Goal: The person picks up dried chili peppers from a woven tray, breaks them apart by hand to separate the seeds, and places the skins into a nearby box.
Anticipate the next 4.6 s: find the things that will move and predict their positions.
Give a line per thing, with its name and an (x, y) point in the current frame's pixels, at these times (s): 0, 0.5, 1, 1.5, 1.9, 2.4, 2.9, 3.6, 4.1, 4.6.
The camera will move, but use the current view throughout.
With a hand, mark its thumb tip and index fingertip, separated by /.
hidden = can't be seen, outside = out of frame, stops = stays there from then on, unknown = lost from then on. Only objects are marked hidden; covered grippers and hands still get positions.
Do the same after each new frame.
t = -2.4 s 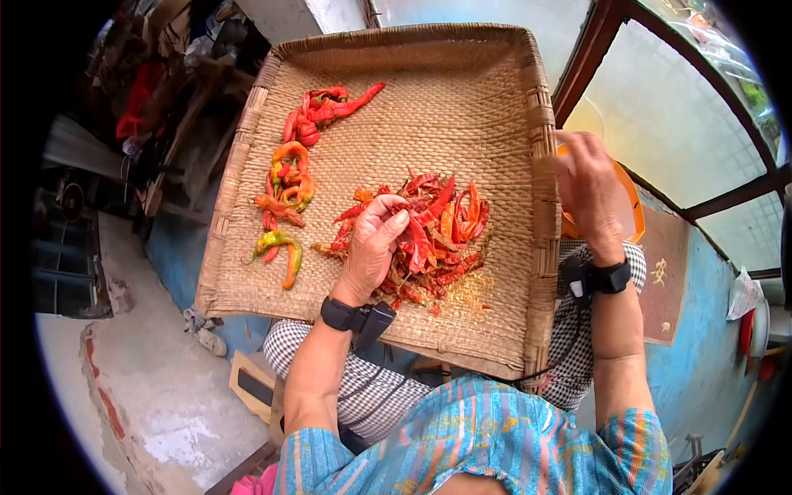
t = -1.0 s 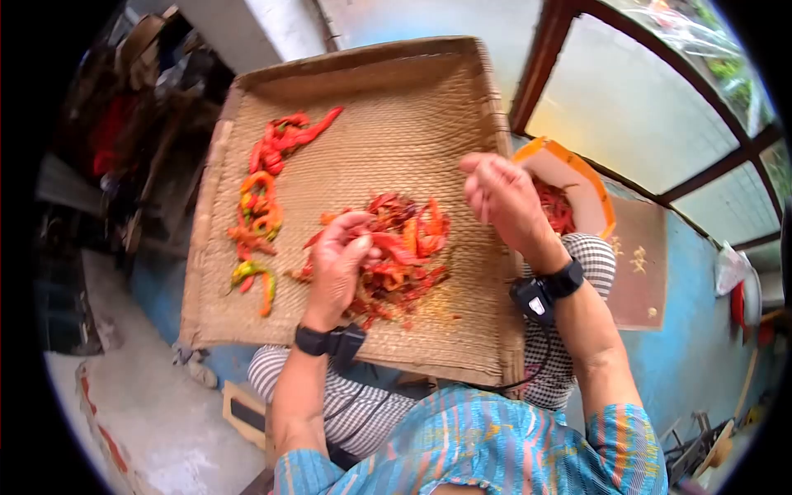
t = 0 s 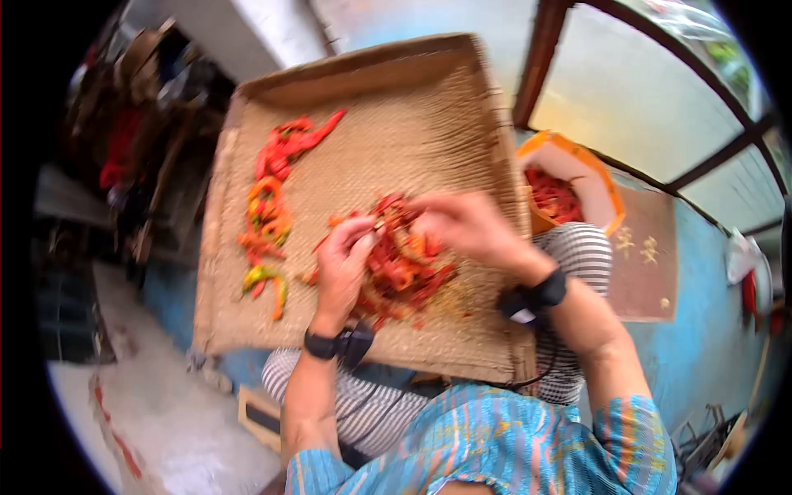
orange-brown dried chili: hidden hidden hidden hidden hidden (381, 232) (501, 127) hidden hidden hidden
dark red dried chili: hidden hidden hidden hidden hidden hidden hidden (390, 236) (422, 215) (549, 138)
left hand: (370, 231)/(371, 217) (369, 226)/(367, 206) (372, 235)/(369, 228) (357, 229)/(353, 218) (371, 245)/(369, 237) (370, 239)/(376, 230) (398, 252)/(385, 229) (387, 243)/(381, 232) (389, 242)/(388, 230) (437, 281)/(440, 240)
right hand: (418, 221)/(413, 204) (437, 180)/(437, 191) (441, 174)/(432, 165) (410, 215)/(414, 215) (567, 126)/(550, 128) (409, 229)/(397, 201) (506, 131)/(498, 140) (395, 245)/(395, 223) (418, 226)/(420, 233) (556, 126)/(540, 124)

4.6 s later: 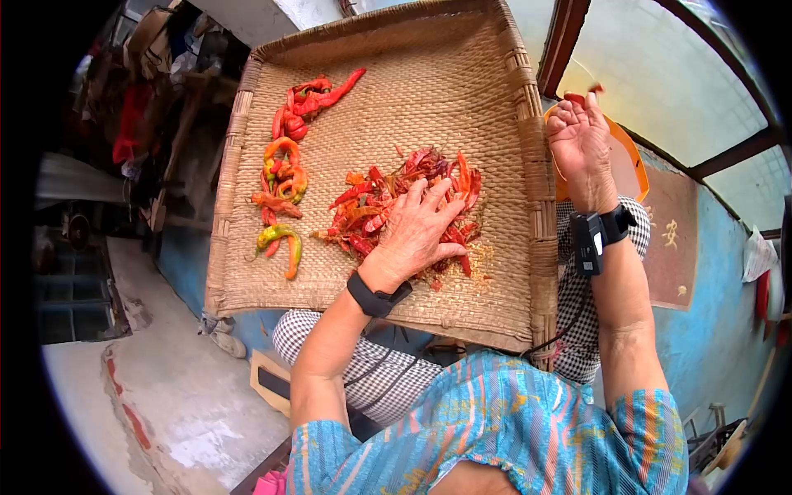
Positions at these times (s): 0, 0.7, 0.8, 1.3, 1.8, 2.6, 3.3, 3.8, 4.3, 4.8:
long orange-red dried chili: (463, 173) (463, 173) (463, 173) (463, 173) (463, 173) (463, 173) (463, 173) (463, 173) (450, 155) (501, 120)
small dried chili piece: hidden (403, 176) (408, 186) (559, 95) hidden hidden hidden hidden hidden hidden
red dried chili: hidden hidden hidden (474, 190) (474, 190) (474, 190) (478, 200) (521, 91) hidden hidden
left hand: (457, 241)/(462, 198) (389, 174)/(392, 169) (397, 176)/(399, 170) (452, 245)/(458, 220) (428, 206)/(426, 194) (459, 189)/(454, 188) (463, 205)/(458, 196) (457, 168)/(445, 168) (441, 184)/(432, 172) (468, 191)/(461, 183)
right hand: (585, 87)/(567, 85) (417, 192)/(417, 171) (418, 194)/(420, 179) (571, 84)/(553, 84) (435, 205)/(432, 192) (512, 137)/(505, 123) (496, 179)/(494, 165) (531, 101)/(521, 110) (513, 101)/(506, 119) (489, 126)/(483, 133)

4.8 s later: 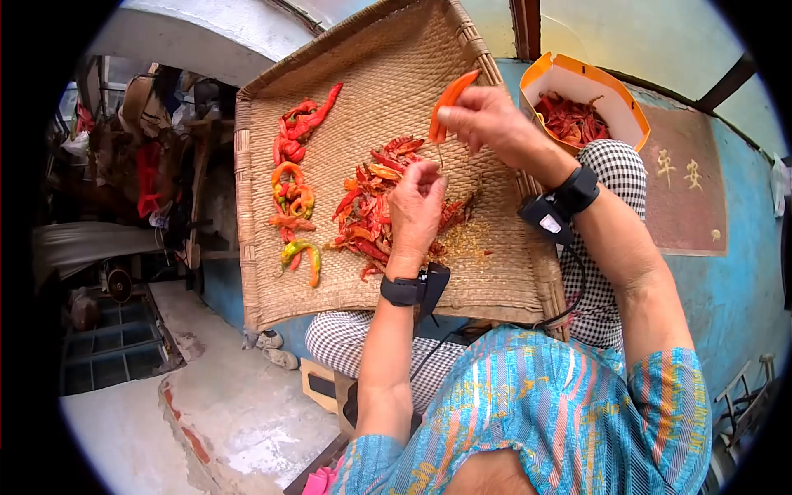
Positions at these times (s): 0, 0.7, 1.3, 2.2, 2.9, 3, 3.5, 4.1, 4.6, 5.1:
brownish dried chili: hidden (427, 179) (434, 142) hidden hidden hidden hidden hidden hidden hidden
wrinkled red dried chili: hidden hidden hidden hidden hidden hidden (446, 213) (422, 198) (421, 172) hidden
left hand: (445, 173)/(438, 167) (421, 170)/(420, 167) (419, 174)/(420, 159) (414, 174)/(413, 171) (437, 193)/(437, 189) (425, 186)/(423, 183) (435, 213)/(427, 199) (420, 208)/(412, 195) (423, 172)/(418, 158) (432, 192)/(430, 188)
right hand: (439, 109)/(440, 115) (436, 148)/(440, 148) (436, 142)/(451, 154) (427, 165)/(428, 153) (526, 40)/(505, 48) (467, 71)/(457, 85) (448, 92)/(451, 110) (447, 90)/(436, 108) (431, 183)/(437, 176) (533, 39)/(511, 50)

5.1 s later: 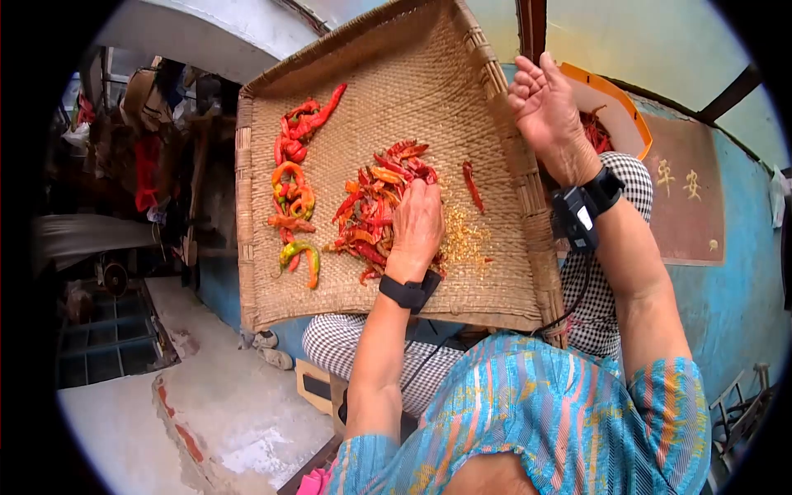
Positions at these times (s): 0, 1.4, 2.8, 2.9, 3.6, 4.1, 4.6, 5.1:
flat red dried chili: hidden hidden hidden hidden (416, 199) (422, 121) hidden hidden
small orange dried chili: hidden hidden hidden hidden hidden hidden (397, 186) (508, 55)
left hand: (435, 198)/(433, 194) (453, 131)/(452, 130) (391, 265)/(369, 222) (396, 246)/(381, 206) (401, 197)/(401, 194) (379, 193)/(384, 187) (389, 194)/(390, 185) (342, 224)/(325, 208)
right hand: (543, 49)/(520, 59) (510, 56)/(499, 65) (537, 49)/(515, 60) (504, 58)/(485, 69) (426, 206)/(419, 188) (423, 144)/(432, 157) (442, 117)/(433, 115) (527, 46)/(507, 53)

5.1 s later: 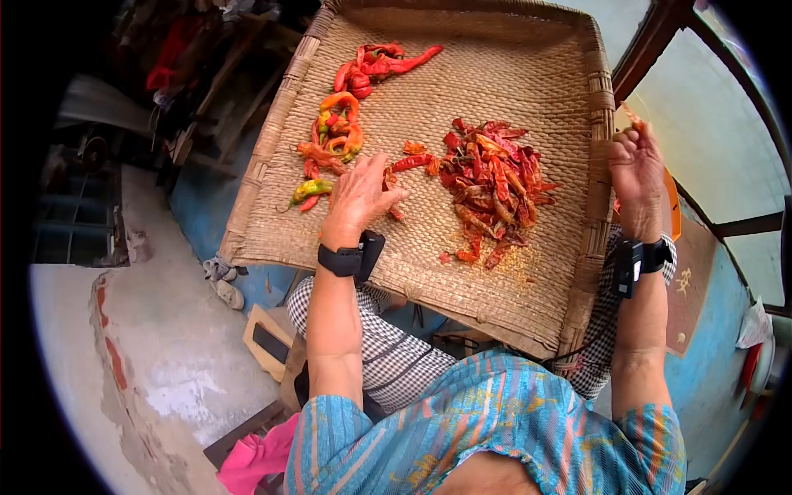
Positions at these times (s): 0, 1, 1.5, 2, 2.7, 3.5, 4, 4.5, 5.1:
left hand: (394, 184)/(381, 158) (475, 193)/(476, 167) (469, 183)/(472, 167) (467, 169)/(464, 165) (440, 163)/(443, 145) (472, 170)/(467, 161) (491, 138)/(486, 117) (493, 173)/(499, 164) (469, 177)/(478, 166)
right hand: (651, 120)/(632, 115) (485, 201)/(496, 210) (666, 132)/(645, 121) (548, 136)/(535, 144) (527, 148)/(529, 168) (531, 158)/(517, 156) (643, 126)/(630, 128) (648, 121)/(626, 116) (502, 189)/(502, 180)

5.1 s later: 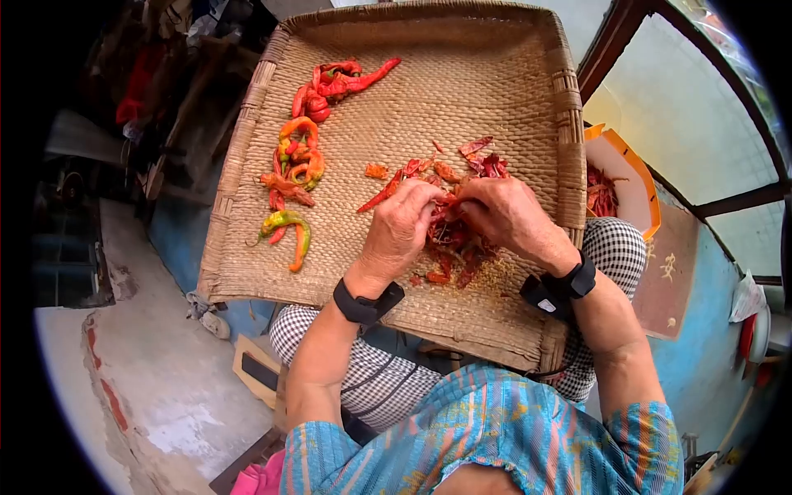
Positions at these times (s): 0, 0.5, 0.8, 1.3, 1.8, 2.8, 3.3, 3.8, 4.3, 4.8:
small red dried chili: (450, 198) (629, 127) hidden hidden hidden hidden hidden hidden hidden hidden
slender brown dried chili: hidden hidden (438, 211) (521, 123) hidden hidden hidden hidden hidden hidden
orange dried chili: hidden hidden hidden hidden hidden (464, 196) (515, 134) hidden hidden hidden
red dried chili: hidden hidden hidden hidden hidden hidden hidden (432, 188) (445, 200) hidden
left hand: (431, 199)/(438, 187) (445, 215)/(433, 205) (440, 211)/(433, 205) (437, 199)/(438, 182) (425, 208)/(417, 202) (446, 207)/(448, 197) (425, 194)/(425, 178) (428, 198)/(427, 192) (435, 200)/(439, 198) (398, 226)/(386, 222)
right hand: (465, 208)/(466, 199) (632, 126)/(612, 117) (539, 145)/(523, 145) (509, 145)/(506, 155) (607, 116)/(581, 107) (549, 128)/(530, 112) (506, 151)/(502, 159) (569, 118)/(546, 122) (442, 215)/(451, 213) (638, 123)/(616, 115)

